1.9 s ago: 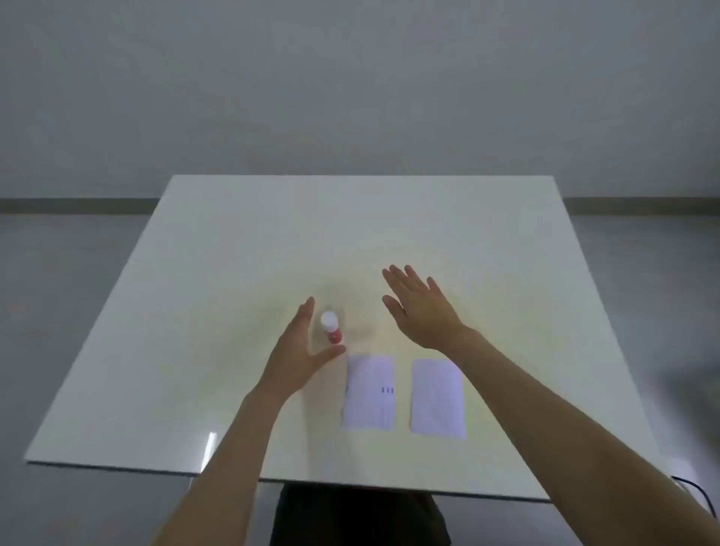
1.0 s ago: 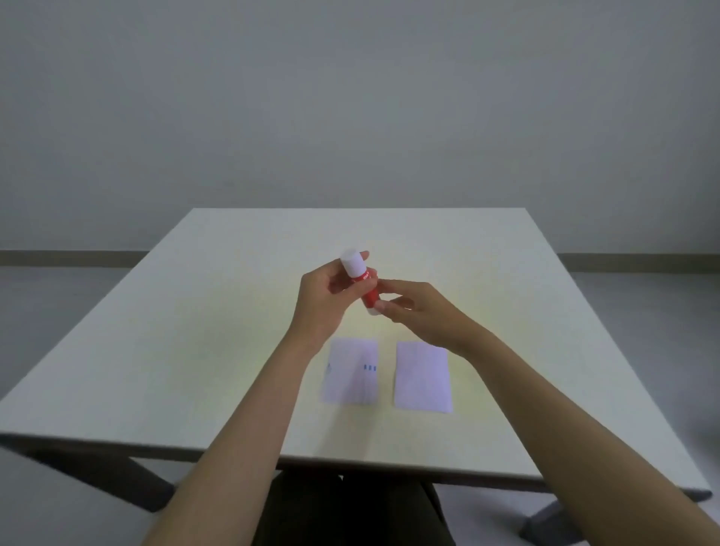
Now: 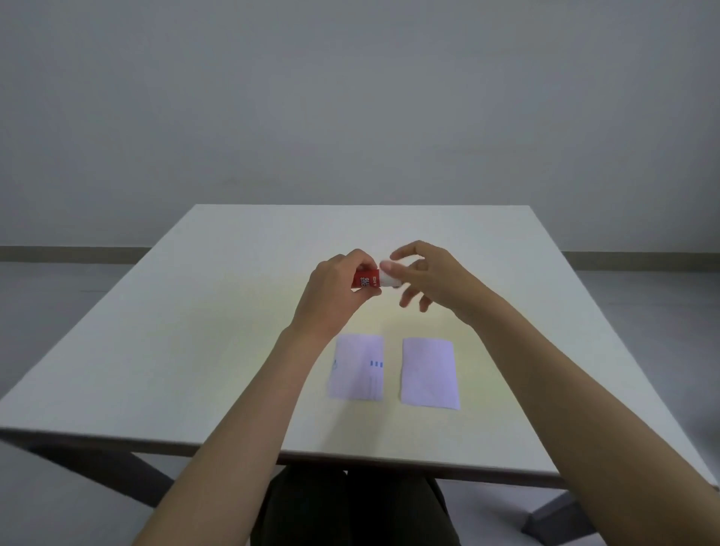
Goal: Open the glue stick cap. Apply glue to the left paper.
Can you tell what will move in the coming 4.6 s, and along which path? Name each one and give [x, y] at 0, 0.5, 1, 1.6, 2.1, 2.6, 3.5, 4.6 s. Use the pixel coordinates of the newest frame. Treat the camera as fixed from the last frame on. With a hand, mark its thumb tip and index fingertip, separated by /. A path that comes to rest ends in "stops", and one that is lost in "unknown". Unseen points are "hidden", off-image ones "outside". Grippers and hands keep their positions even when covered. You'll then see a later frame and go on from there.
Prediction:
red glue stick: [364, 277] [364, 278] [341, 289] [357, 275] [363, 270] [364, 274] [386, 299] [357, 350]
white glue stick cap: [389, 277] [386, 273] [452, 291] [446, 295] stops
left hand: [379, 290]/[372, 270] [380, 288]/[370, 270] [349, 294]/[346, 283] [347, 261]/[346, 256] [353, 256]/[356, 248] [351, 261]/[354, 256] [343, 380]/[347, 322] [345, 392]/[349, 326]
right hand: [380, 265]/[390, 271] [388, 266]/[389, 274] [456, 291]/[454, 284] [355, 298]/[365, 281] [383, 265]/[377, 295] [382, 282]/[377, 293] [393, 283]/[393, 292] [361, 346]/[359, 345]

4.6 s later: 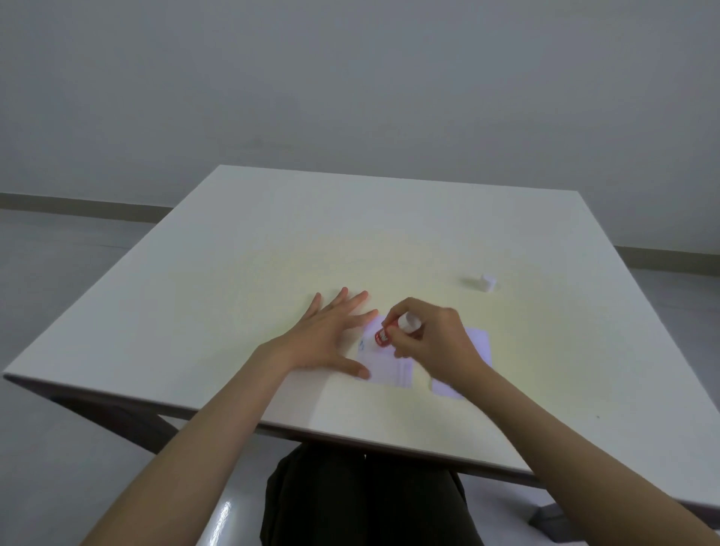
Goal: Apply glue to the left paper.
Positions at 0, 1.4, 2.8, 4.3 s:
red glue stick: [389, 333] [434, 339] [417, 336] [434, 310]
left hand: [371, 374]/[377, 306] [368, 374]/[375, 307] [368, 373]/[376, 307] [370, 356]/[382, 315]
right hand: [394, 329]/[392, 328] [435, 337]/[427, 334] [420, 334]/[413, 332] [447, 307]/[441, 301]

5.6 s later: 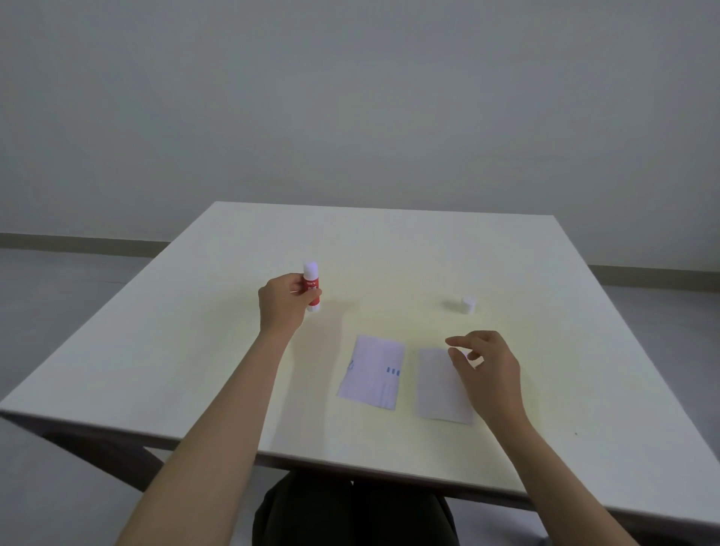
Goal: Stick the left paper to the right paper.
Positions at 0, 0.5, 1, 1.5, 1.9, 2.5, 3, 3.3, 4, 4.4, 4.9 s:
printed paper slip: [372, 371] [372, 371] [372, 371] [377, 366] [371, 302] [401, 328] [417, 337] [443, 363] [445, 379] stops
left hand: [312, 291]/[315, 298] [311, 298]/[314, 303] [303, 294]/[266, 270] [300, 320]/[309, 312] [351, 319]/[369, 327] [377, 316]/[379, 323] [391, 329]/[392, 335] [416, 354]/[416, 360] [419, 372]/[417, 378] [417, 375]/[411, 379] [425, 382]/[431, 351]
right hand: [453, 351]/[445, 341] [409, 351]/[409, 339] [379, 355]/[387, 326] [392, 337]/[388, 336] [409, 293]/[408, 291] [439, 302]/[428, 299] [447, 333]/[446, 342] [472, 360]/[479, 370] [476, 380]/[479, 388] [481, 385]/[481, 392] [484, 383]/[481, 385]

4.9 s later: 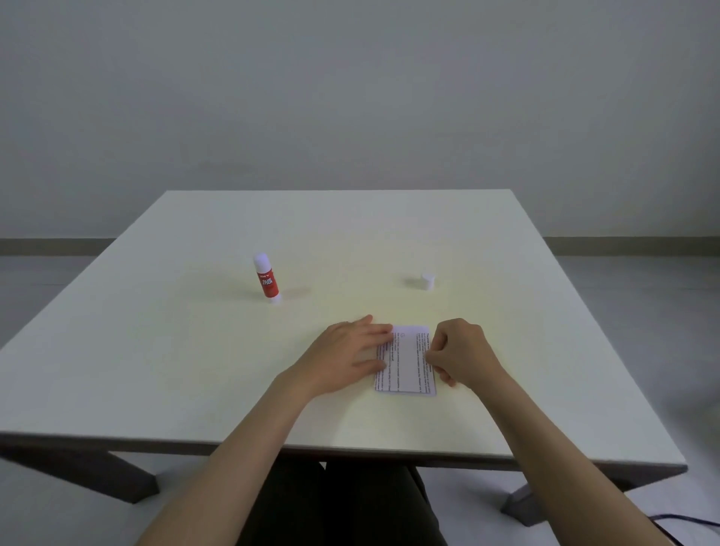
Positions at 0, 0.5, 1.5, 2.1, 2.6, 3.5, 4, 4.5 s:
printed paper slip: [405, 360] [404, 359] [404, 359] [404, 359] [404, 359] [404, 359] [404, 359] [359, 354]
left hand: [387, 359]/[393, 329] [392, 379]/[394, 325] [393, 380]/[392, 325] [392, 381]/[392, 324] [396, 386]/[392, 324] [398, 389]/[392, 323] [396, 388]/[391, 323] [352, 391]/[349, 320]
right hand: [443, 356]/[439, 357] [421, 416]/[415, 394] [426, 381]/[427, 366] [432, 406]/[430, 386] [407, 413]/[392, 385] [429, 381]/[400, 358] [447, 409]/[426, 383] [400, 403]/[378, 381]

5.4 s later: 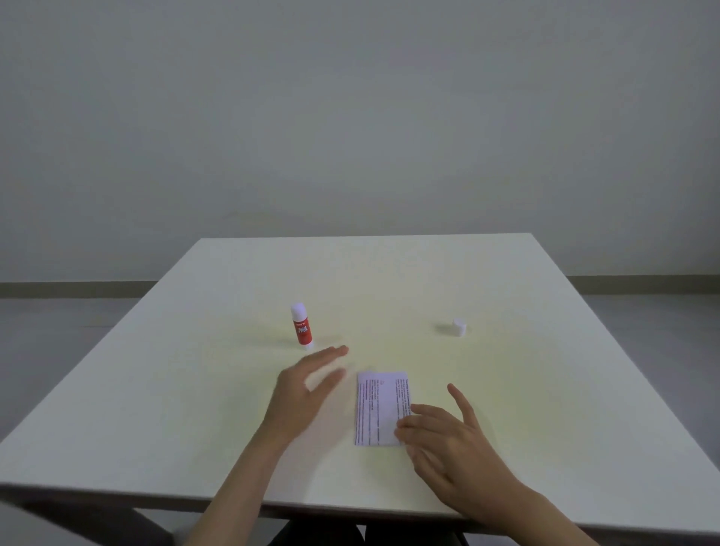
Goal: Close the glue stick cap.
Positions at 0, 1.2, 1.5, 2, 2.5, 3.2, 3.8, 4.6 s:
red glue stick: [302, 326] [366, 328] [364, 329] [367, 329] [351, 330] [359, 342] [364, 344] [333, 332]
white glue stick cap: [459, 328] [459, 328] [459, 328] [459, 328] [458, 327] [391, 330] [391, 336] [330, 316]
left hand: [343, 368]/[350, 346] [371, 325]/[371, 310] [383, 321]/[353, 316] [380, 331]/[378, 322] [364, 341]/[361, 325] [377, 350]/[374, 330] [381, 350]/[376, 328] [342, 337]/[334, 330]
right hand: [411, 450]/[396, 443] [361, 362]/[366, 357] [349, 357]/[376, 357] [364, 363]/[371, 342] [445, 331]/[440, 322] [392, 334]/[387, 320] [389, 323]/[403, 341] [436, 306]/[429, 302]

